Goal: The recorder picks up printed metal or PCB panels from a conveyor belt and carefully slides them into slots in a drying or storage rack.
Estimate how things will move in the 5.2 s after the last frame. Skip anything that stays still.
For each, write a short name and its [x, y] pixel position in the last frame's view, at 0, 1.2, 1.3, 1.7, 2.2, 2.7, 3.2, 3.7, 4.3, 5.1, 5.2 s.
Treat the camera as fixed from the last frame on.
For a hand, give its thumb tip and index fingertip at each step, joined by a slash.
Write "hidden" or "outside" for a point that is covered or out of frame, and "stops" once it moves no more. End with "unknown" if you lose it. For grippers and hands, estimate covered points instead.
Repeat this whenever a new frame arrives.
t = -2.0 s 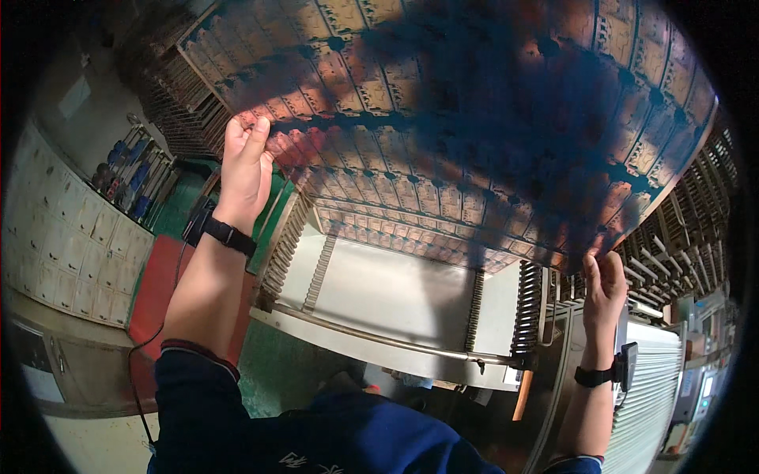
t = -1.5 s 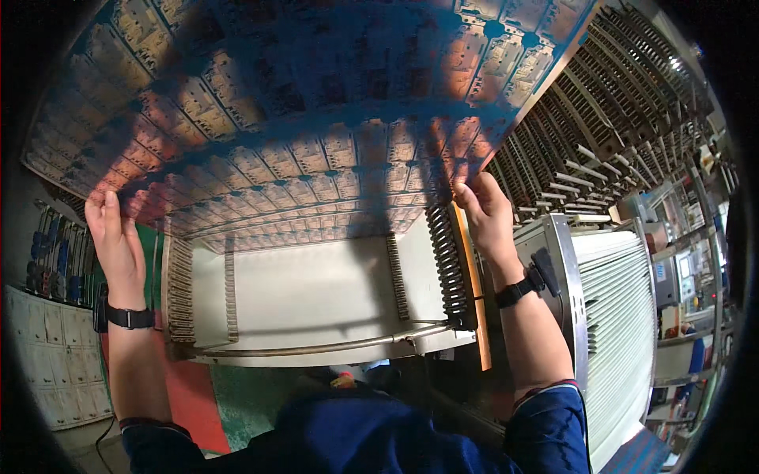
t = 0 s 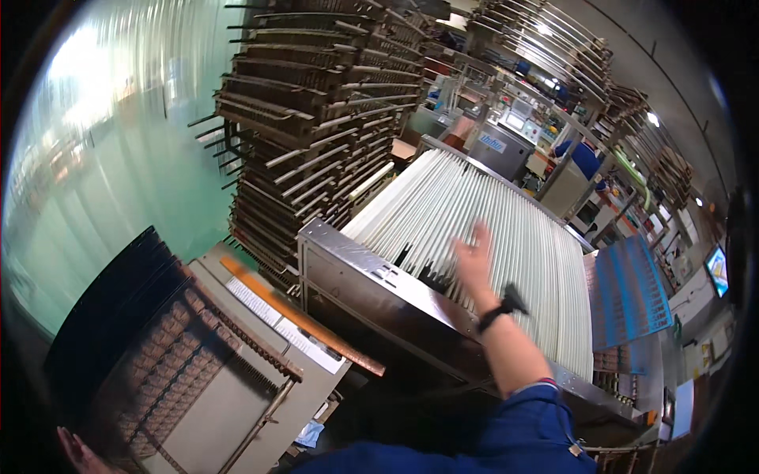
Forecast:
blue and copper PCB panels: [626, 293] [628, 304] [623, 304] [624, 305] [627, 305] [632, 293] [594, 218] [586, 217] [570, 218] [534, 299] [535, 300]
right hand: [464, 245]/[487, 227] [651, 357]/[648, 353] [647, 346]/[646, 349] [651, 344]/[652, 356] [652, 338]/[653, 341] [668, 303]/[664, 310] [664, 255]/[664, 247] [661, 236]/[665, 228] [643, 238]/[640, 232] [599, 395]/[606, 366] [602, 400]/[606, 365]

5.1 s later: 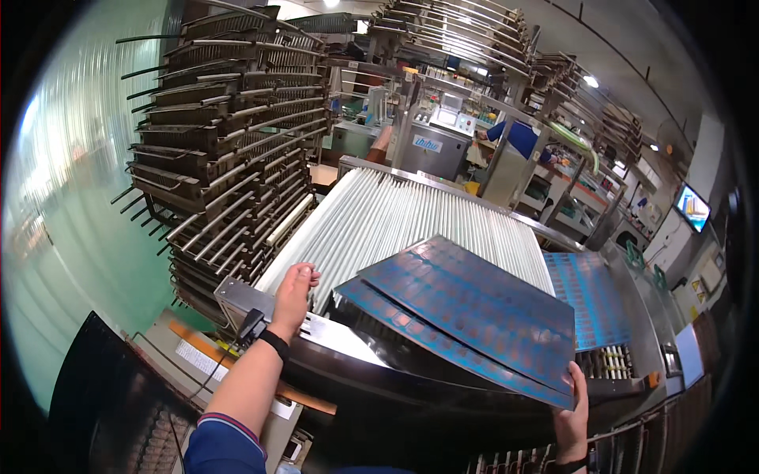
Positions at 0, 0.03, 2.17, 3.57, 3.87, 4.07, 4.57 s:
blue and copper PCB panels: [468, 314] [469, 316] hidden [85, 289] [102, 273] [32, 333] [56, 380]
right hand: [567, 402]/[573, 364] [570, 409]/[572, 363] [156, 302]/[142, 275] [116, 229]/[117, 234] [120, 235]/[121, 239] [124, 232]/[124, 237] [132, 269]/[121, 248]

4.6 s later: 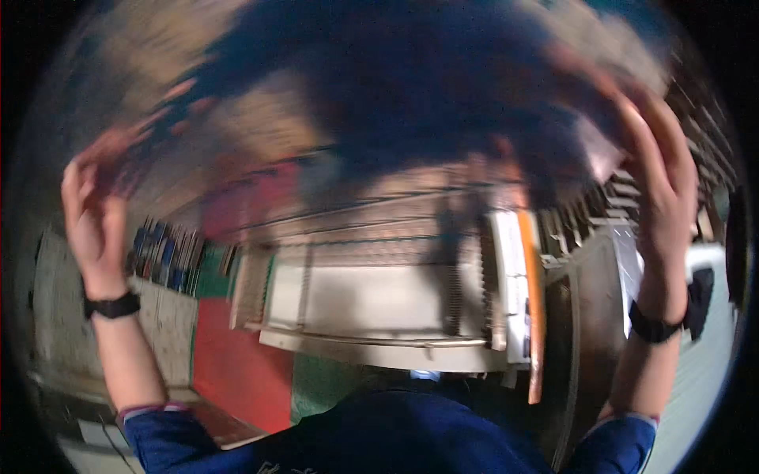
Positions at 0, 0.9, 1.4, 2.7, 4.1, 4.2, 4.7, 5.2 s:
blue and copper PCB panels: [362, 101] [277, 158] [311, 164] [299, 184] [269, 144] [273, 135] [330, 45] [305, 50]
left hand: [75, 181]/[83, 154] [147, 208]/[149, 194] [149, 208]/[145, 199] [184, 207]/[178, 189] [153, 201]/[172, 167] [150, 199]/[171, 165] [129, 183]/[158, 165] [128, 194]/[153, 171]
right hand: [630, 125]/[616, 85] [504, 169]/[510, 167] [493, 180]/[499, 177] [518, 228]/[524, 230] [546, 86]/[551, 69] [549, 73]/[552, 61] [605, 2]/outside [589, 0]/outside

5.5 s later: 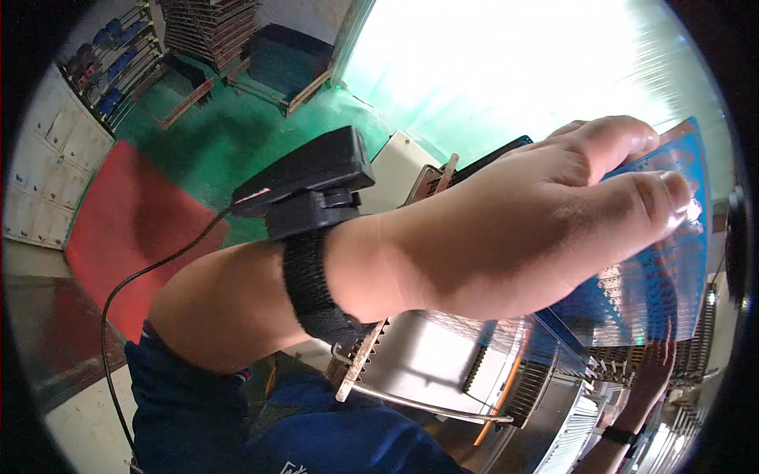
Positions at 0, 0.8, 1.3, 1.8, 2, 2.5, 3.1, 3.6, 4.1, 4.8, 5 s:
blue and copper PCB panels: [640, 267] [619, 293] [606, 284] [614, 276] [612, 273] [556, 356] stops
slotted metal rack: [439, 350] [439, 350] [439, 350] [439, 350] [439, 350] [439, 350] [466, 335] [440, 283] [426, 269] [425, 263] [433, 269]
left hand: [661, 192]/[624, 155] [575, 273]/[536, 132] [522, 119]/[426, 30] [492, 69]/[386, 6] [470, 55]/[367, 1] [466, 362]/[465, 338] [447, 413]/[456, 403] [403, 392]/[398, 376] [381, 381]/[392, 366] [375, 376]/[386, 363] [389, 382]/[390, 359]
right hand: [667, 355]/[672, 337] [648, 354]/[654, 334] [629, 369]/[643, 341] [624, 378]/[642, 350] [621, 378]/[641, 350] [576, 363]/[580, 349] [493, 354]/[493, 348] [487, 353]/[487, 347] [462, 344]/[469, 329] [447, 350]/[466, 332] [452, 351]/[473, 335]

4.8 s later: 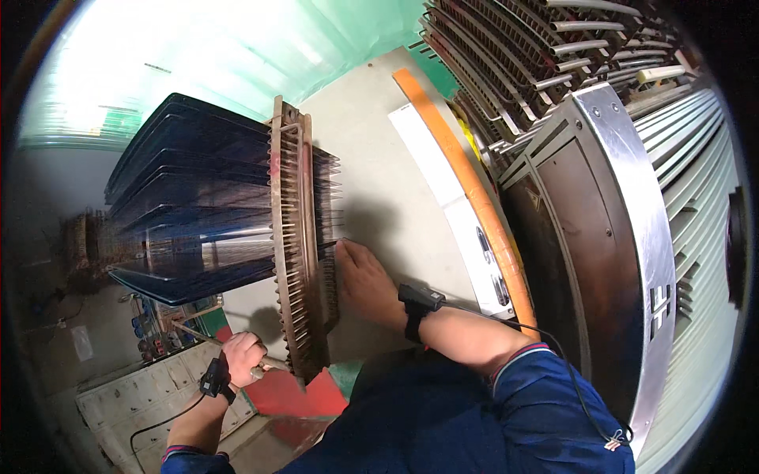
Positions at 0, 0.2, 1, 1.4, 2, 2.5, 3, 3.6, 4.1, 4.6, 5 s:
slotted metal rack: [237, 261] [243, 256] [242, 258] [259, 203] [274, 159] [276, 129] [287, 183] [239, 236] [225, 269] [220, 292] [170, 382]
left hand: [266, 368]/[259, 355] [273, 368]/[261, 351] [286, 353]/[283, 342] [297, 297]/[300, 282] [309, 302]/[300, 274] [282, 278]/[284, 257] [305, 269]/[297, 252] [307, 298]/[309, 289] [326, 302]/[318, 282] [312, 331]/[300, 307] unknown
right hand: [347, 278]/[341, 244] [346, 277]/[336, 246] [363, 270]/[363, 242] [591, 404]/[622, 367] unknown

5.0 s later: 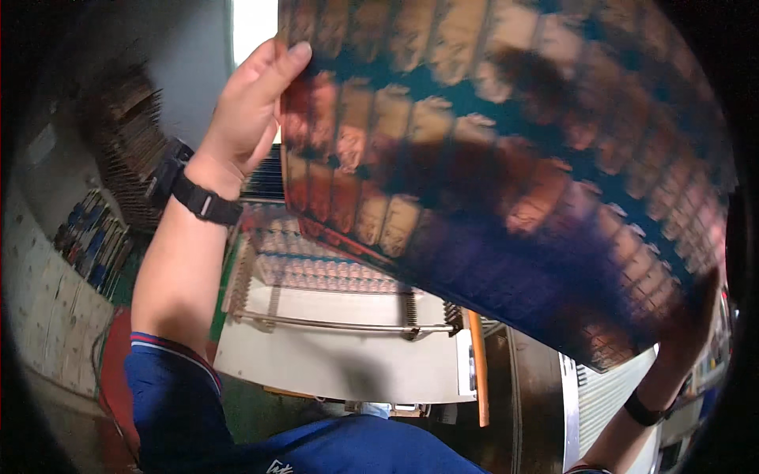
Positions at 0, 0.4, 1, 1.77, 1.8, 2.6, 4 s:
blue and copper PCB panels: [498, 154] [412, 140] [378, 134] [354, 143] [361, 141] [374, 145] [360, 198]
left hand: [296, 53]/[314, 51] [203, 93]/[214, 95] [179, 93]/[195, 90] [152, 101]/[173, 82] [156, 97]/[174, 71] [201, 149]/[213, 150] [227, 204]/[206, 188]
right hand: [690, 291]/[712, 269] [628, 157]/[631, 131] [591, 119]/[579, 122] [586, 147]/[572, 123] [583, 149]/[573, 124] [554, 205]/[551, 195] [475, 237]/[476, 236]

